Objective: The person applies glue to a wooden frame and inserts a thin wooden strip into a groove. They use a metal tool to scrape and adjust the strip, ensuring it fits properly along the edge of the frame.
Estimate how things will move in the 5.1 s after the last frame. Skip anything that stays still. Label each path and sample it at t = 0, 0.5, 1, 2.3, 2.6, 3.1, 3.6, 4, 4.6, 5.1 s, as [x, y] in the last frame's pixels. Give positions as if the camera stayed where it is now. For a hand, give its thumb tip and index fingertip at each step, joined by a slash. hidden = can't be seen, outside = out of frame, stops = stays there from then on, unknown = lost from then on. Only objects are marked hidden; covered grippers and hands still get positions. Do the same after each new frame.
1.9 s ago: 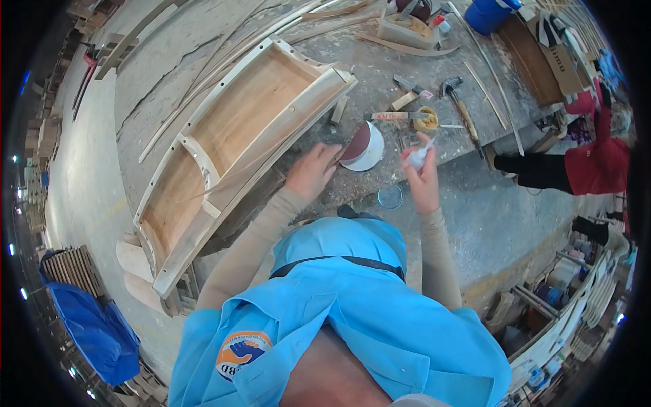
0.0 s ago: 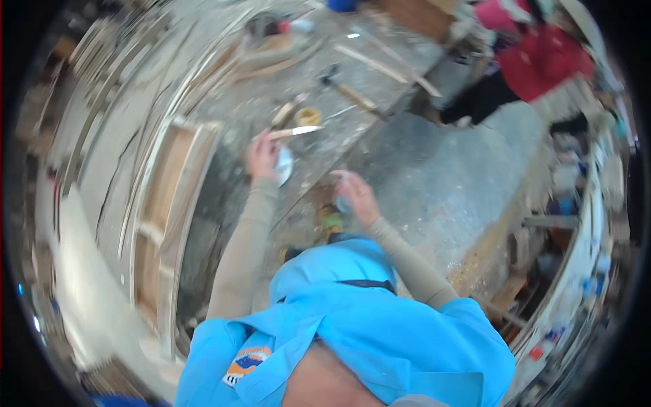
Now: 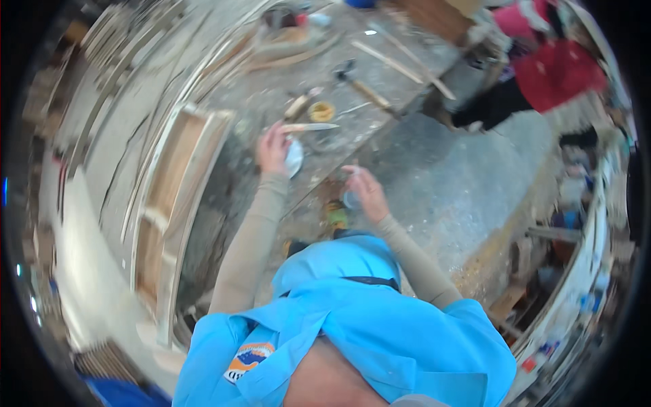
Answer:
white plastic glue bottle: [352, 193] [344, 195] [323, 205] [310, 204] [320, 198] [338, 189] [349, 191] [311, 215] [221, 230] [150, 213]
pointed knife with pale wooden handle: [308, 127] [294, 175] [303, 196] hidden hidden hidden [298, 198] [283, 113] [280, 129] [280, 129]
left hand: [274, 128]/[276, 122] [291, 185]/[294, 161] [296, 206]/[292, 202] [296, 200]/[291, 201] [294, 200]/[290, 201] [280, 198]/[278, 194] [293, 208]/[293, 200] [277, 153]/[273, 127] [217, 239]/[232, 214] [145, 222]/[153, 205]
right hand: [350, 180]/[341, 171] [336, 183]/[327, 180] [318, 197]/[310, 195] [307, 201]/[303, 201] [306, 203]/[303, 201] [338, 190]/[332, 191] [348, 172]/[338, 171] [313, 191]/[300, 189] [221, 215]/[213, 207] [227, 159]/[233, 159]

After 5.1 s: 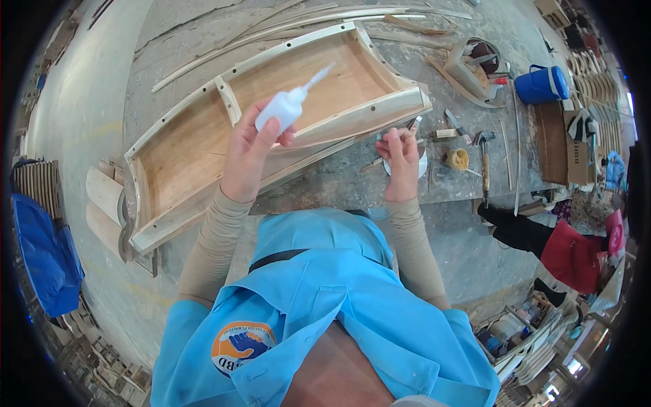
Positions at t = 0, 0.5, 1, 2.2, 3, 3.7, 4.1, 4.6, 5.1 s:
white plastic glue bottle: [282, 111] [341, 102] [378, 108] [381, 105] [369, 105] [367, 105] [354, 110] [337, 115] [326, 119]
thin wooden strip: [325, 142] [345, 143] [387, 134] [385, 133] [370, 138] [369, 139] [359, 142] [346, 148] [341, 149]
left hand: [274, 119]/[287, 101] [341, 104]/[340, 93] [381, 113]/[379, 100] [386, 113]/[381, 97] [377, 111]/[369, 97] [375, 113]/[369, 96] [364, 117]/[355, 102] [349, 123]/[339, 109] [340, 123]/[327, 112]
right hand: [391, 132]/[392, 134] [379, 136]/[388, 137] [375, 146]/[387, 143] [375, 145]/[388, 141] [376, 143]/[389, 139] [379, 141]/[389, 138] [383, 139]/[387, 138] [378, 138]/[387, 138] [377, 136]/[386, 137]

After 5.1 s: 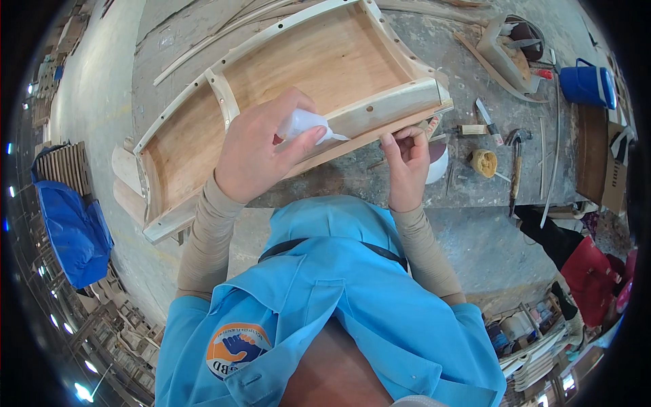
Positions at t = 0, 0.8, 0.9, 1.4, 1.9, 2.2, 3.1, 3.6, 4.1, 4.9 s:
white plastic glue bottle: [306, 127] [276, 122] [274, 122] [256, 132] [248, 125] [242, 117] [231, 122] [250, 112] [261, 105] [291, 112]
thin wooden strip: [336, 152] [333, 145] [333, 145] [325, 145] [324, 149] [319, 151] [319, 151] [333, 143] [336, 142] [337, 139]
left hand: [322, 132]/[307, 117] [287, 118]/[282, 111] [283, 118]/[279, 111] [264, 127]/[261, 121] [239, 113]/[253, 114] [221, 106]/[245, 105] [204, 112]/[237, 109] [221, 101]/[255, 97] [234, 91]/[266, 91] [267, 99]/[292, 93]
right hand: [382, 135]/[395, 136] [374, 129]/[388, 131] [373, 128]/[388, 131] [374, 125]/[387, 127] [375, 143]/[391, 134] [364, 139]/[367, 130] [369, 140]/[368, 134] [384, 136]/[383, 143] [376, 131]/[378, 141] [379, 130]/[375, 141]

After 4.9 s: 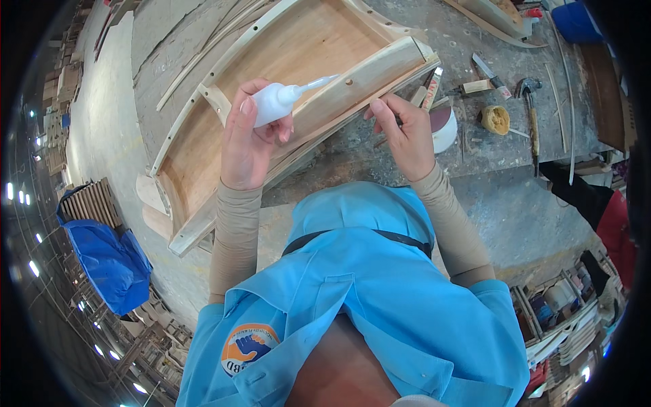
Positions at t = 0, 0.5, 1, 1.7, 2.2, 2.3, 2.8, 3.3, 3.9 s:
white plastic glue bottle: [272, 104] [329, 131] [379, 152] [370, 149] [364, 149] stops
curved wooden frame: [267, 102] [267, 102] [267, 102] [267, 102] [267, 102] [267, 102] [240, 96] [206, 47] [195, 33]
thin wooden strip: [334, 123] [313, 119] stops
left hand: [243, 97]/[270, 86] [325, 143]/[317, 112] [378, 169]/[389, 137] [372, 160]/[372, 128] [262, 215]/[260, 207] [235, 222]/[236, 212] [217, 220]/[202, 211] [237, 247]/[232, 238] [238, 237]/[229, 228]
right hand: [369, 103]/[370, 117] [391, 115]/[385, 126] [436, 108]/[437, 100] [473, 113]/[472, 108] [390, 117]/[393, 85] [326, 151]/[312, 115] [250, 171]/[208, 158] [186, 131]/[165, 100] [161, 131]/[137, 103]

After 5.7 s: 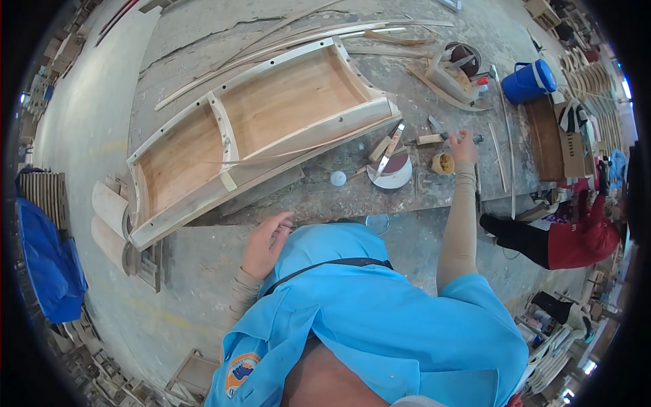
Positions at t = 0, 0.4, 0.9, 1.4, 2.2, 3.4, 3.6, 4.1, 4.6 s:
thin wooden strip: [300, 150] [300, 150] [300, 150] [300, 150] [358, 150] [382, 140] [390, 134] stops
metal scraper blade with taped handle: [438, 128] [441, 111] [340, 148] [295, 132] hidden hidden [360, 130] [360, 133] [351, 138]
left hand: [285, 232]/[290, 213] [344, 209]/[352, 191] [353, 167]/[356, 151] [311, 144]/[314, 140] [342, 140]/[365, 115] [356, 137]/[380, 116] [356, 139]/[381, 118] [350, 141]/[378, 120] [341, 145]/[368, 126]
right hand: [451, 135]/[461, 133] [449, 127]/[449, 121] [362, 173]/[372, 164] [361, 155]/[359, 154] [374, 137]/[359, 157] [373, 139]/[364, 151] [373, 138]/[366, 150] [376, 137]/[366, 144] [378, 138]/[367, 144]

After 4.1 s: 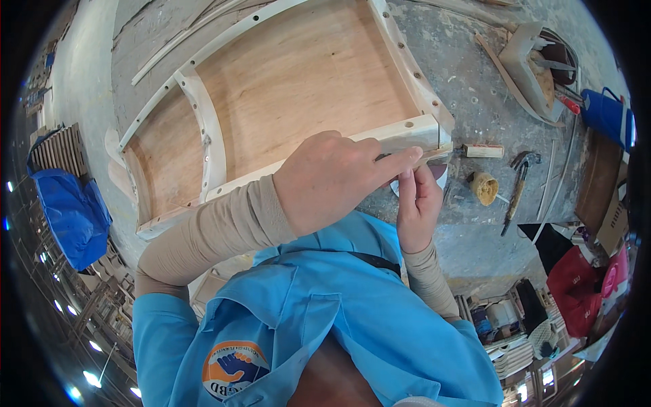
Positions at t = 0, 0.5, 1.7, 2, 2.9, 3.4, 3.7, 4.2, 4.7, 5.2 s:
thin wooden strip: [429, 156] [420, 158] [429, 156] [433, 155] [413, 160] [383, 174] [382, 175] [391, 172] [386, 175] [379, 176]
metal scraper blade with taped handle: [382, 157] [367, 163] [387, 155] [392, 153] [369, 157] hidden hidden hidden hidden hidden
left hand: [364, 177]/[413, 150] [349, 182]/[395, 156] [370, 177]/[416, 143] [376, 173]/[422, 148] [356, 179]/[404, 154] [328, 186]/[374, 163] [332, 186]/[380, 155] [384, 173]/[422, 144] [369, 172]/[414, 149] [353, 176]/[393, 155]
right hand: [405, 165]/[390, 167] [407, 166]/[391, 165] [403, 170]/[392, 182] [404, 170]/[392, 182] [406, 167]/[394, 178] stops

